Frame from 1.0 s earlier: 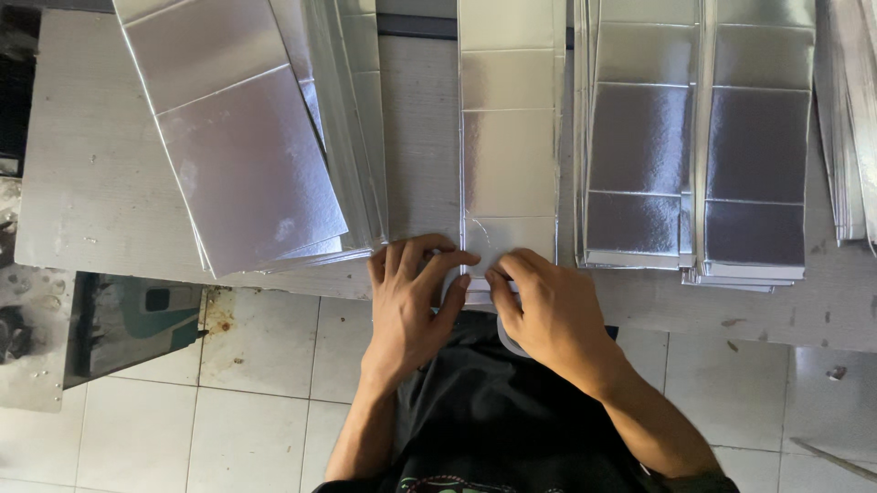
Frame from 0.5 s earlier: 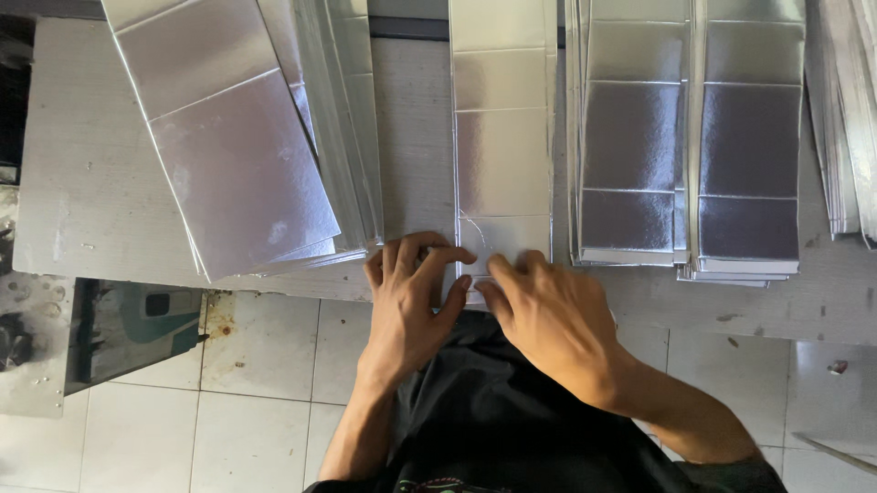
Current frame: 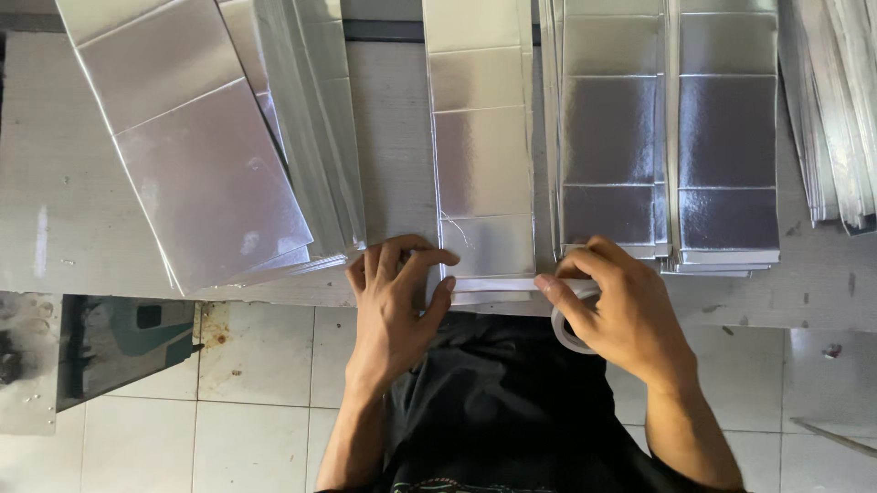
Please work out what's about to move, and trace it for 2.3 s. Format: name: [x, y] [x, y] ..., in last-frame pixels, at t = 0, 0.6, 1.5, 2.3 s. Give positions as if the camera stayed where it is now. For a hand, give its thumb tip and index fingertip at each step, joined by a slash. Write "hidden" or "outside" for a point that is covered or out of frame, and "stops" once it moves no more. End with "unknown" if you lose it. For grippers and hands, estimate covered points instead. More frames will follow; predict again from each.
roll of white tape: [575, 323] [573, 327] [575, 328] [688, 357]
left hand: [453, 284]/[454, 262] [454, 284]/[455, 262] [461, 270]/[467, 233] [545, 288]/[549, 225]
right hand: [541, 284]/[561, 289] [525, 280]/[567, 286] [537, 274]/[563, 285] [748, 354]/[711, 335]

